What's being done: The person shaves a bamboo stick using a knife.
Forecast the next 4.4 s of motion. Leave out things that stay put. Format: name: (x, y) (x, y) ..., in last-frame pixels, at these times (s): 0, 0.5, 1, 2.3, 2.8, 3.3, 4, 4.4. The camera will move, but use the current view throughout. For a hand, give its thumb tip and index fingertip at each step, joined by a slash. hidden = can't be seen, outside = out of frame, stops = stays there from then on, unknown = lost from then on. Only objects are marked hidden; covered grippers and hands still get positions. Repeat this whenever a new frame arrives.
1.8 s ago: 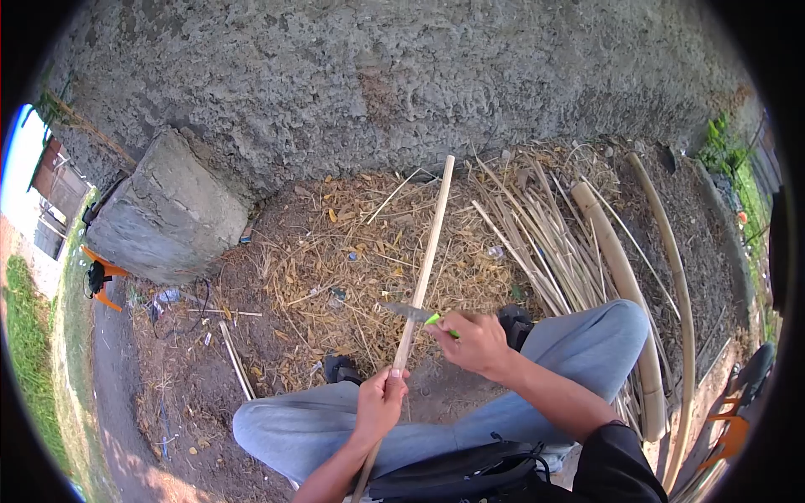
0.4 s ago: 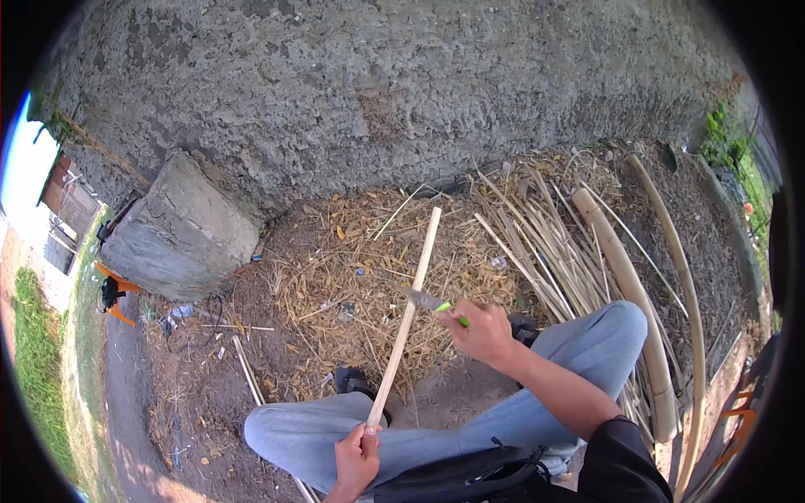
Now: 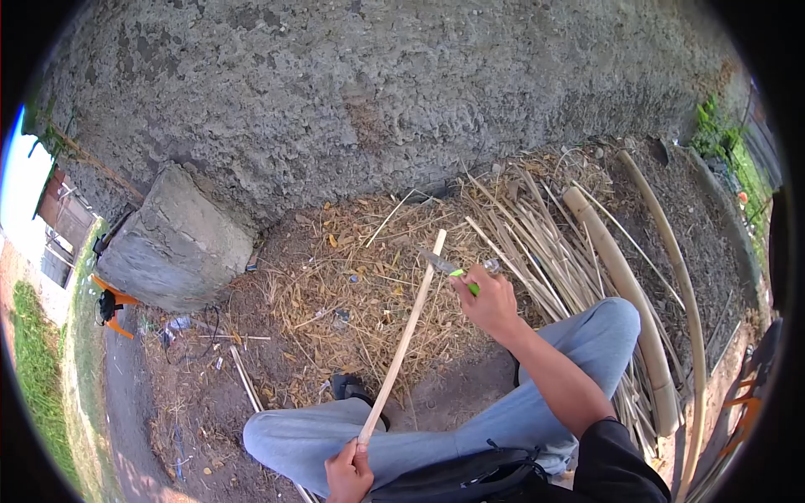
long pale bamboo strip: (398, 358) (374, 354) (374, 341) (394, 346) (391, 344) (395, 354) (391, 359) (392, 366)
green-handled knife: (454, 272) (443, 282) (428, 330) (432, 299) (415, 332) (446, 287) (436, 306) (470, 259)
left hand: (363, 448)/(362, 439) (346, 452)/(348, 446) (358, 394)/(371, 396) (371, 402)/(385, 412) (370, 413)/(378, 413) (363, 427)/(357, 419) (348, 450)/(347, 441) (341, 460)/(338, 452)
right hand: (453, 280)/(472, 284) (443, 294)/(461, 300) (431, 341)/(449, 346) (432, 313)/(450, 315) (417, 344)/(434, 342) (441, 309)/(457, 308) (441, 319)/(460, 320) (470, 271)/(484, 280)

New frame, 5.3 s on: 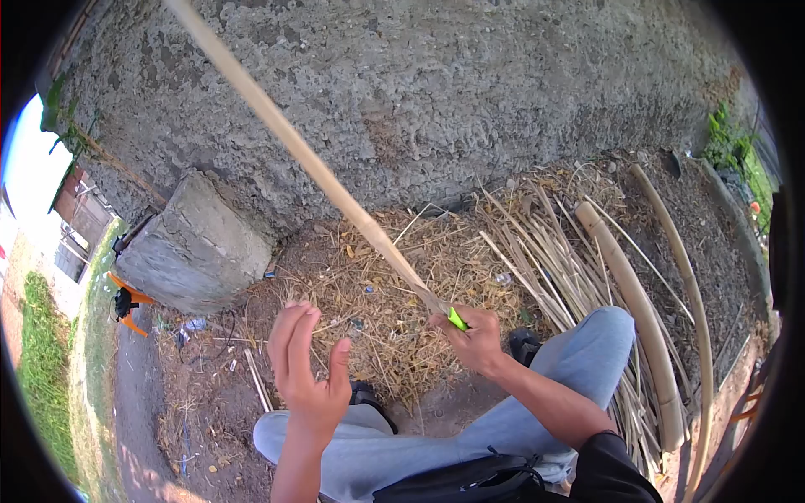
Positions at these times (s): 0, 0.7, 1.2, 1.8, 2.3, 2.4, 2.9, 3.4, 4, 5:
long pale bamboo strip: (337, 195) (501, 219) (538, 226) (511, 226) (431, 257) (412, 261) (398, 259) (422, 252) (440, 244) (436, 250)
green-handled knife: (453, 317) (470, 308) (498, 289) (473, 309) (421, 336) (410, 364) (409, 372) (422, 315) (408, 354) (449, 281)
left hand: (343, 339)/(317, 310) (421, 361)/(432, 361) (350, 352)/(340, 341) (427, 370)/(426, 359) (391, 390)/(405, 389) (381, 396)/(395, 395) (386, 402)/(394, 401) (392, 395)/(398, 393) (395, 396)/(402, 395) (396, 391)/(405, 391)
right hand: (436, 321)/(436, 314) (454, 309)/(453, 316) (477, 292)/(472, 298) (457, 310)/(455, 311) (427, 347)/(428, 332) (417, 372)/(421, 355) (414, 380)/(423, 368) (427, 326)/(439, 322) (417, 352)/(430, 344) (446, 293)/(461, 300)

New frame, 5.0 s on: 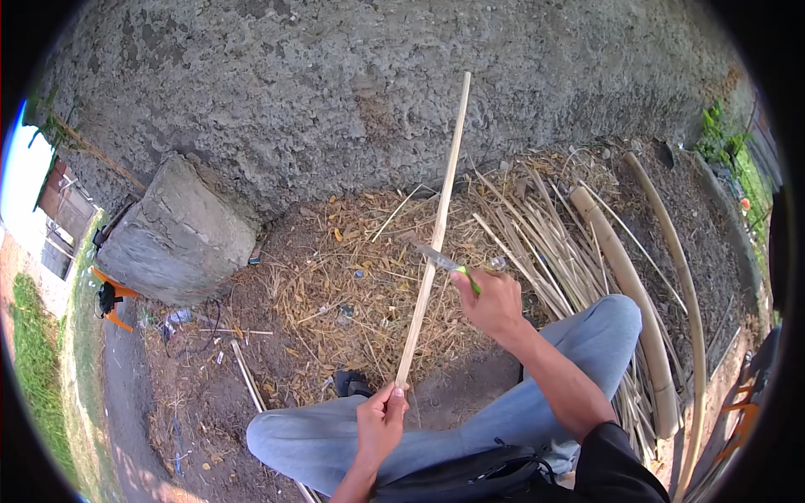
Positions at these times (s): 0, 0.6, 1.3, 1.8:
long pale bamboo strip: (439, 233) (427, 229) (425, 224) (433, 233)
green-handled knife: (454, 267) (425, 289) (410, 347) (452, 276)
left hand: (399, 387)/(408, 386) (399, 380)/(405, 376) (388, 395)/(397, 392) (397, 406)/(404, 403)
right hand: (452, 280)/(467, 287) (430, 298)/(446, 301) (420, 356)/(428, 345) (449, 288)/(463, 290)

